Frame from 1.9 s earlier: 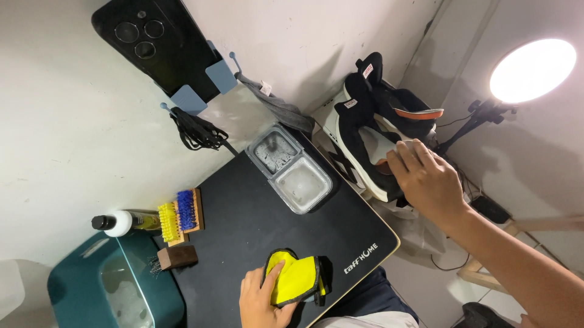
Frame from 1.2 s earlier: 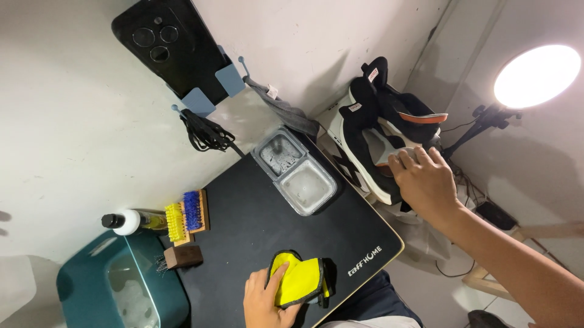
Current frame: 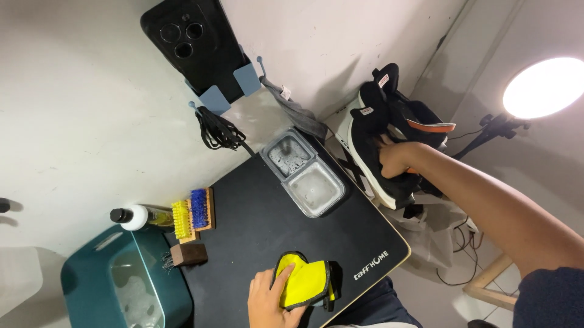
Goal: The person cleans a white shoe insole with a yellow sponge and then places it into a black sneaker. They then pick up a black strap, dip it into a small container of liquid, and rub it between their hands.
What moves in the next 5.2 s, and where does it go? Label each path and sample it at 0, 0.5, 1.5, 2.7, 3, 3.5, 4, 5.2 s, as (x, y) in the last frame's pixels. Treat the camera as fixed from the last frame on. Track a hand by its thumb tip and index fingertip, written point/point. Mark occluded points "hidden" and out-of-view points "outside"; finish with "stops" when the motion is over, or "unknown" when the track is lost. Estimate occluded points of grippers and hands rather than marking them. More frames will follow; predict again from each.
grey insole with orange edge: (401, 157) (416, 169) (399, 164) (395, 150) (394, 139) (394, 141) (393, 147) (393, 147)
black sneaker with white sole: (373, 153) (373, 153) (373, 153) (373, 149) (368, 142) (367, 142) (344, 161) (344, 161)
yellow microfiber cloth: (305, 282) (305, 282) (303, 282) (303, 283) (303, 283) (300, 286) (269, 293) outside
left hand: (310, 296)/(292, 266) (311, 296)/(292, 266) (310, 298)/(290, 267) (310, 297)/(290, 266) (309, 297)/(290, 267) (301, 300)/(289, 273) (272, 301)/(262, 283) outside
right hand: (386, 170)/(369, 148) (385, 163)/(380, 152) (389, 185)/(410, 153) (383, 179)/(424, 151) (383, 166)/(421, 138) (384, 173)/(422, 147) (339, 270)/(358, 246) (326, 276)/(334, 256)

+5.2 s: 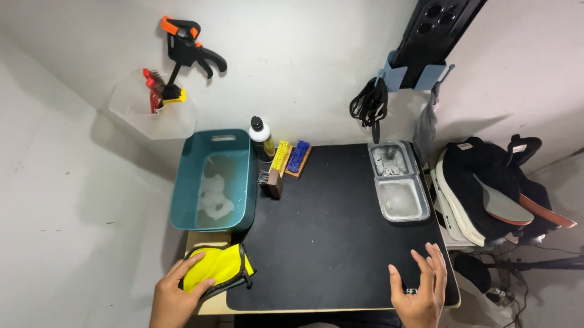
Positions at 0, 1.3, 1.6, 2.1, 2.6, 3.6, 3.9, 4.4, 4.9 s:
black shoelace strap: (374, 105) (384, 95) (385, 95) (376, 50) (332, 170) (328, 208) (337, 214) (342, 229) (388, 128)
left hand: (212, 279)/(204, 255) (310, 260)/(308, 254) (306, 259)/(306, 253) (308, 262)/(309, 255) (337, 214)/(296, 171) (335, 234)/(331, 234) (341, 222)/(340, 226) (339, 235)/(350, 235) (352, 79)/(366, 62)
right hand: (393, 266)/(413, 254) (385, 99)/(387, 118) (389, 100)/(401, 129) (404, 27)/(396, 46) (343, 213)/(326, 201) (437, 246)/(416, 254) (473, 296)/(462, 311) outside (477, 178)/(454, 183)

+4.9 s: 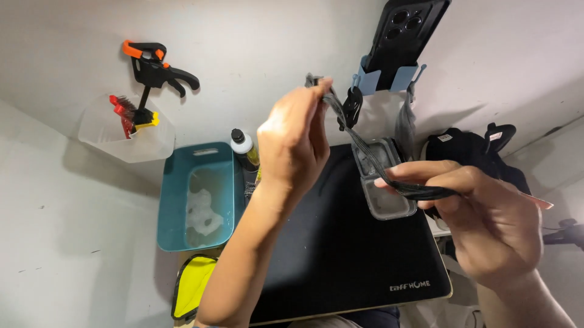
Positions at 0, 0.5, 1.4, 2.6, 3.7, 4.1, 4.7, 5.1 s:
black shoelace strap: (358, 141) (389, 153) (483, 162) (393, 153) (421, 175) (423, 179) (396, 204) (381, 225)
small clear plastic container: (390, 200) (390, 200) (390, 200) (390, 200) (390, 200) (390, 200) (398, 199) (367, 213)
left hand: (315, 100)/(327, 83) (330, 160)/(326, 178) (442, 212)/(439, 219) (429, 141)/(428, 138) (432, 195)/(437, 148) (402, 191)/(410, 182) (388, 199)/(388, 194) (366, 226)/(375, 214)
right hand: (443, 193)/(422, 196) (548, 153)/(510, 169) (568, 121)/(529, 120) (385, 198)/(376, 164) (436, 162)/(431, 160) (440, 173)/(435, 166) (416, 206)/(410, 197) (393, 232)/(389, 221)

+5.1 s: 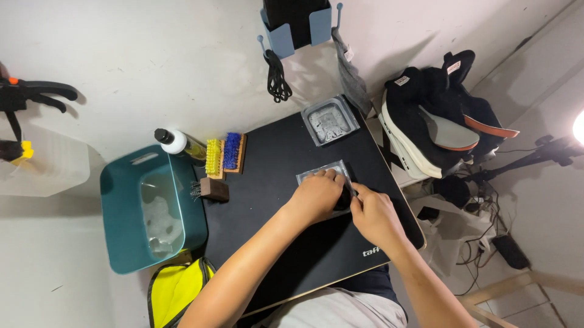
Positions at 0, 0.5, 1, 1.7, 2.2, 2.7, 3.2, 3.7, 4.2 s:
black shoelace strap: (344, 193) (319, 188) (305, 201) (300, 211) (296, 215) (279, 226) (280, 228) (277, 230) (274, 236)
small clear plastic container: (326, 185) (320, 190) (307, 205) (281, 232) stops
left hand: (328, 198)/(337, 183) (309, 209)/(320, 204) (306, 231)/(313, 212) (296, 233)/(299, 215) (292, 241)/(299, 222) (271, 247)/(279, 229) (271, 244)/(277, 230) (266, 250)/(275, 249) (262, 251)/(271, 247)
right hand: (355, 199)/(351, 188) (333, 202)/(335, 187) (319, 224)/(316, 212) (315, 232)/(308, 227) (309, 238)/(307, 234) (290, 248)/(283, 240) (299, 239)/(298, 253) (299, 248)/(295, 253) (298, 248)/(287, 249)

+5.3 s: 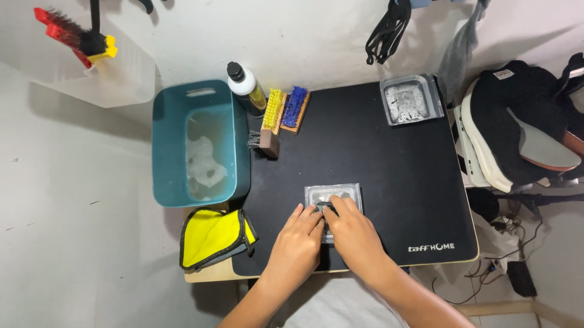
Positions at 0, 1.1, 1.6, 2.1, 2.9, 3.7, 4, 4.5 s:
black shoelace strap: (324, 207) (339, 209) (341, 211) (340, 209) (339, 210) (344, 215) stops
left hand: (308, 233)/(322, 219) (328, 223)/(339, 198) (334, 223)/(341, 220) (333, 222)/(341, 218) (334, 223)/(338, 222) (327, 229)/(335, 233) (340, 230)/(350, 216) (318, 229)/(333, 226)
right hand: (347, 226)/(331, 220) (355, 225)/(346, 224) (356, 225)/(354, 218) (354, 227)/(353, 229) (357, 230)/(355, 229) (352, 236)/(352, 227) (354, 235)/(353, 230) (351, 233)/(351, 223)

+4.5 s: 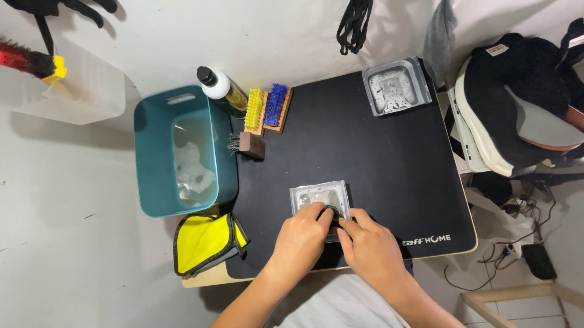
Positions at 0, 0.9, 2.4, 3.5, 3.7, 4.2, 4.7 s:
black shoelace strap: (330, 214) (329, 210) (330, 214) (322, 212) (322, 214) (317, 210) (314, 207)
left hand: (307, 229)/(321, 225) (327, 228)/(335, 215) (313, 237)/(325, 231) (312, 229)/(322, 218) (308, 235)/(314, 228) (297, 227)/(303, 236) (298, 228)/(310, 227)
right hand: (341, 231)/(341, 221) (343, 233)/(342, 224) (341, 235)/(340, 224) (339, 236)/(340, 221) (331, 237)/(333, 217) (336, 233)/(328, 237) (324, 232)/(317, 212)

